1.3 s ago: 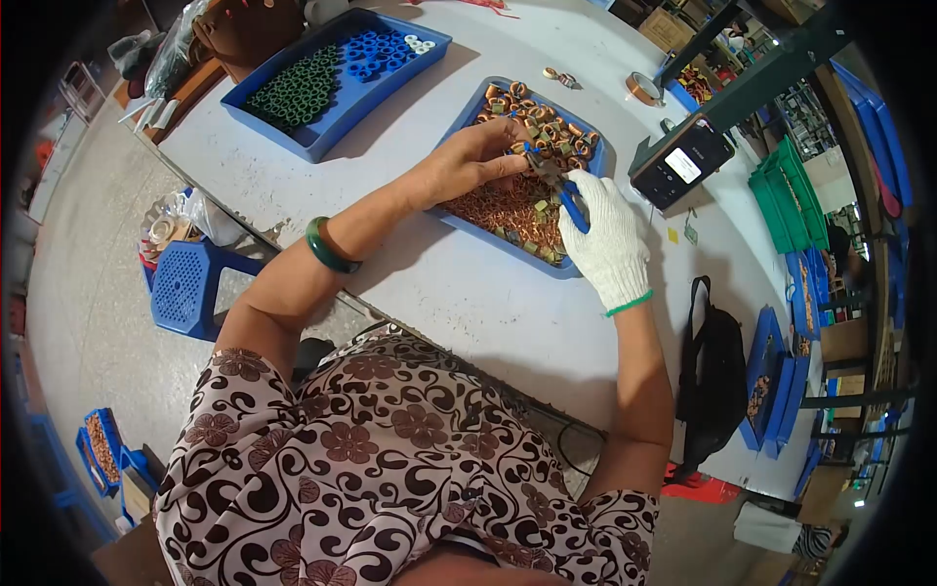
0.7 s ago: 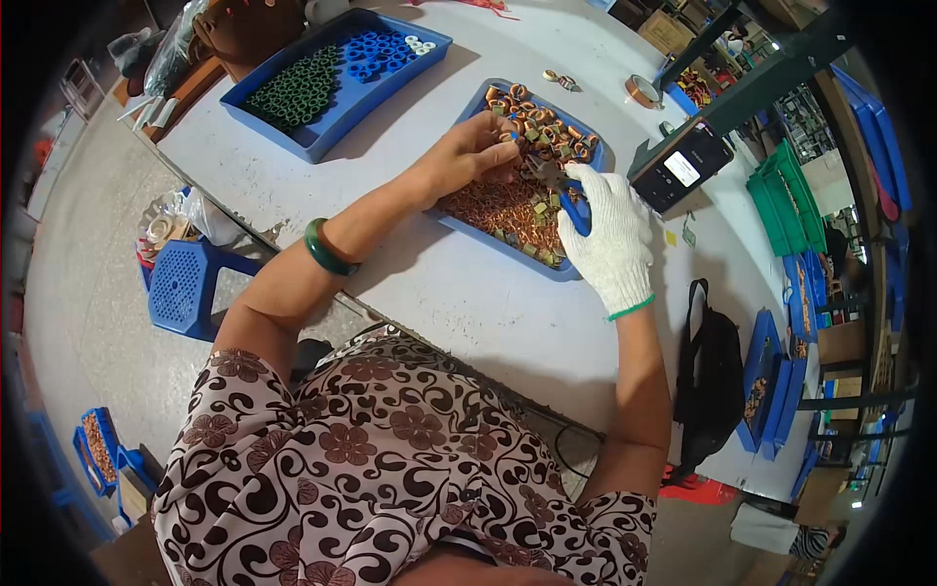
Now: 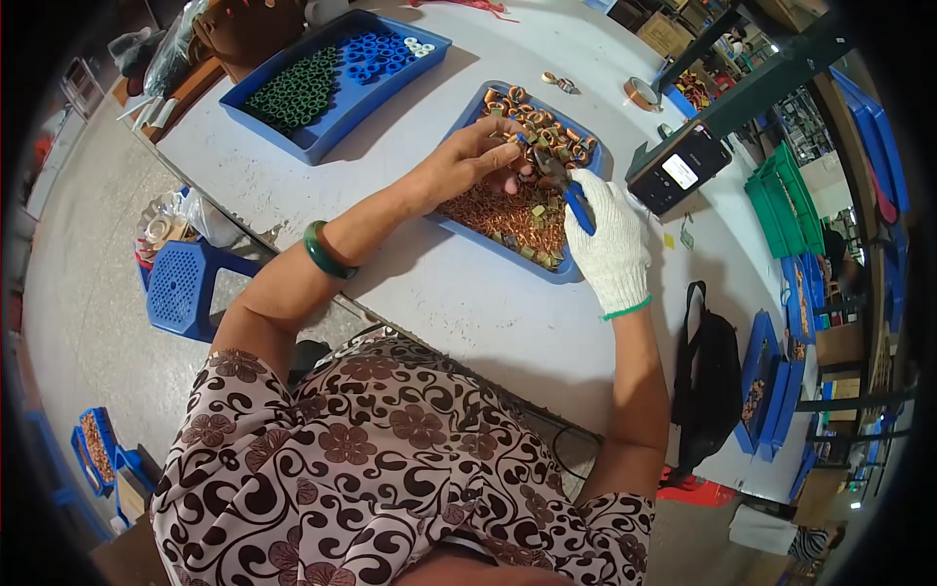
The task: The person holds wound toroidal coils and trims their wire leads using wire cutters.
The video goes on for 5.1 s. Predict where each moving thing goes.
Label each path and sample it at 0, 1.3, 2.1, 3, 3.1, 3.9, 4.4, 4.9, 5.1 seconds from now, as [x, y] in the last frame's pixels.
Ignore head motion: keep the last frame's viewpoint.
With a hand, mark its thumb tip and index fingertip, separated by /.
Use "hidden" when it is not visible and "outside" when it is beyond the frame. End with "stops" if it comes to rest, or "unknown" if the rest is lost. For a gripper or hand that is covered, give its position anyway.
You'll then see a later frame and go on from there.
blue-handled wire cutters: [567, 188] [563, 188] [563, 190] [562, 203] [562, 205] [557, 210] [569, 187] [563, 189] [561, 189]
left hand: [517, 142]/[528, 138] [522, 162]/[532, 152] [521, 166]/[525, 151] [516, 177]/[526, 147] [515, 176]/[526, 149] [516, 164]/[532, 137] [515, 137]/[529, 134] [521, 147]/[532, 144] [524, 147]/[530, 145]
right hand: [569, 214]/[576, 173] [569, 217]/[573, 172] [570, 221]/[576, 179] [564, 225]/[571, 195] [565, 226]/[574, 201] [553, 240]/[537, 225] [569, 214]/[580, 171] [565, 216]/[576, 173] [561, 218]/[572, 176]

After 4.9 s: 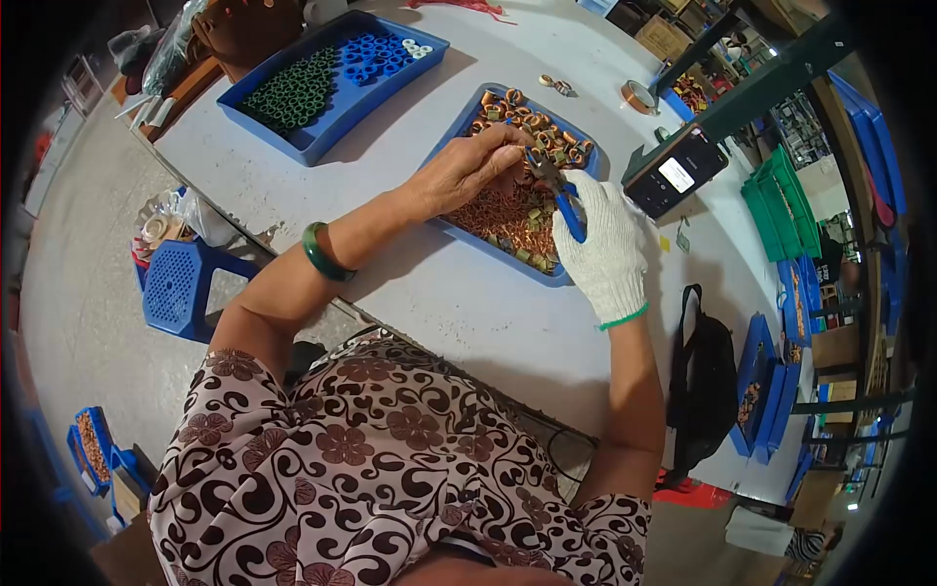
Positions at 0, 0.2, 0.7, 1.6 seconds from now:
left hand: [518, 150]/[529, 147] [520, 150]/[527, 148] [515, 144]/[519, 163] [517, 144]/[518, 188]
right hand: [560, 219]/[572, 176] [557, 221]/[568, 179] [558, 219]/[567, 179] [550, 225]/[561, 194]

